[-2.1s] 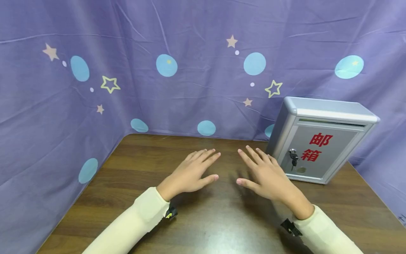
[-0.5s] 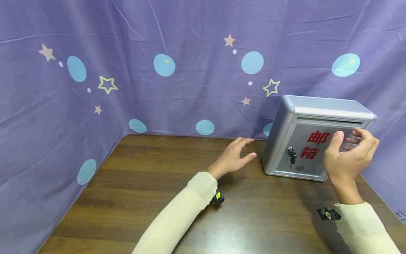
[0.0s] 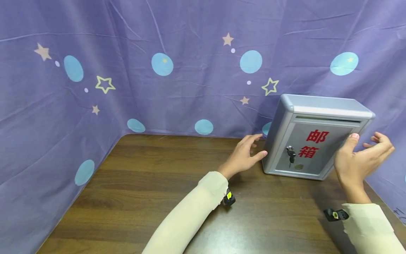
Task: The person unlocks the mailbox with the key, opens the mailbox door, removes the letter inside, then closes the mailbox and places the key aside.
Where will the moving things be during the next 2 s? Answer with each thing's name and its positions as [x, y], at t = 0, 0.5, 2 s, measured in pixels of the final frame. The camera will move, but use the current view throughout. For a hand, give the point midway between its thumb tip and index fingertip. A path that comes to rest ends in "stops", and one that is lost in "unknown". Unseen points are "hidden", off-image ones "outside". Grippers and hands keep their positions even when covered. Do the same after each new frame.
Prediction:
left hand: [260, 143] [267, 144] [273, 142]
right hand: [362, 133] [351, 136] [348, 140]

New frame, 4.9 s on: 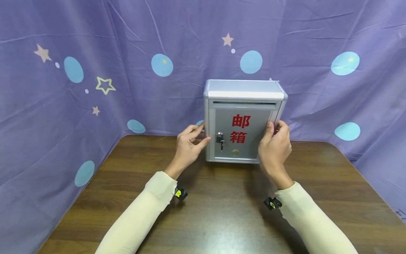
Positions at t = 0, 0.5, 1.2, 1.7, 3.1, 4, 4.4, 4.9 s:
silver mailbox with red characters: [242, 121] [235, 126] stops
bunch of black-headed keys: [220, 140] [216, 144] [214, 145] [214, 145] [214, 145] [212, 145] hidden hidden
left hand: [203, 131] [198, 135] stops
right hand: [270, 122] [261, 126] [258, 127] [258, 128] [222, 137] [206, 144] stops

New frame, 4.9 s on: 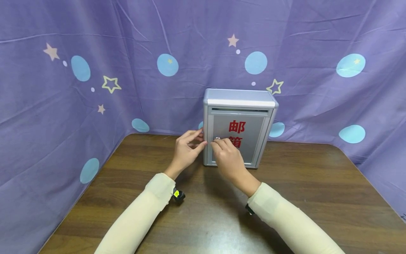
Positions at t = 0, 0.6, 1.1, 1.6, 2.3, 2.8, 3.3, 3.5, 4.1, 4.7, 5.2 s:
bunch of black-headed keys: hidden hidden [216, 142] [216, 142] [216, 145] [219, 150] [224, 157] [228, 161] [238, 172] [253, 182] [265, 184]
right hand: [210, 145] [210, 145] [212, 143] [211, 144] [213, 148] [216, 154] [221, 161] [226, 164] [236, 171] [249, 177] [262, 179]

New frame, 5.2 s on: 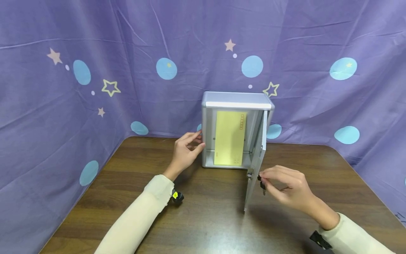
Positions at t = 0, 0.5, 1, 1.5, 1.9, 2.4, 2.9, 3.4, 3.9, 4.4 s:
bunch of black-headed keys: [261, 183] [268, 185] stops
yellow envelope: [230, 138] [230, 138] [230, 138] [230, 138] [230, 138] [230, 138] [232, 138] [234, 138] [240, 138] [241, 136]
left hand: [198, 138] [198, 138] [204, 139] [220, 144] [226, 141] [223, 137] [219, 134] [217, 134] [221, 132] [224, 132]
right hand: [258, 178] [264, 179] [266, 180] stops

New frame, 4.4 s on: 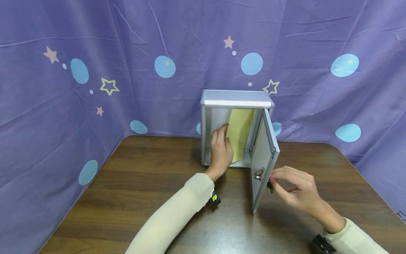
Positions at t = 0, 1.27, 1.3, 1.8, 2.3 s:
yellow envelope: [240, 135] [228, 135] [228, 135] [223, 132] [203, 117]
left hand: [223, 131] [215, 135] [215, 134] [207, 127] [181, 114]

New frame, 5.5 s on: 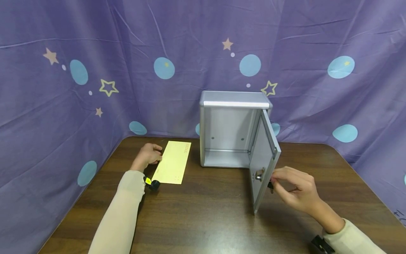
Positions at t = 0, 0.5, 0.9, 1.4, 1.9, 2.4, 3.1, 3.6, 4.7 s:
bunch of black-headed keys: [271, 185] [271, 185] [271, 185] [271, 186] [269, 185] [263, 184] [256, 183] [239, 177] [221, 160]
left hand: [157, 153] [161, 145] [167, 134] [177, 126] [187, 128] [193, 131] stops
right hand: [268, 178] [267, 178] [268, 178] [268, 179] [267, 179] [261, 178] [253, 176] [236, 171] [216, 159]

